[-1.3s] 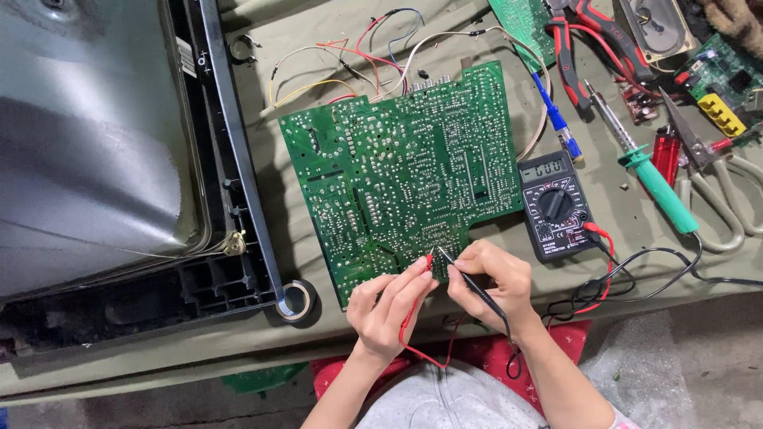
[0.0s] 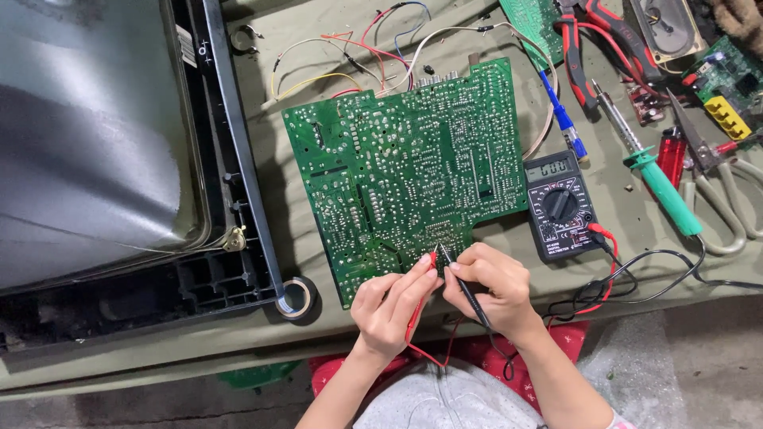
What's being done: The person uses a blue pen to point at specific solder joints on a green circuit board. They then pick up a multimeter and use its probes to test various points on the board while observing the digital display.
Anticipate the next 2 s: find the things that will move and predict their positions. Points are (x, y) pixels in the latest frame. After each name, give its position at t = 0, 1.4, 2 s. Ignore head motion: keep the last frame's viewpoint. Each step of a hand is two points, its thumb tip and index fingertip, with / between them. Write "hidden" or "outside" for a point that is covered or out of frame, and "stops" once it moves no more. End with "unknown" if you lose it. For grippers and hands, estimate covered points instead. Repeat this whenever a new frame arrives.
red multimeter probe: (421, 296) (385, 317) (386, 313)
black multimeter probe: (466, 290) (468, 309) (463, 311)
left hand: (434, 279)/(432, 272) (406, 307)/(395, 297) (406, 302)/(400, 294)
right hand: (447, 267)/(459, 277) (439, 284)/(461, 300) (434, 290)/(448, 295)

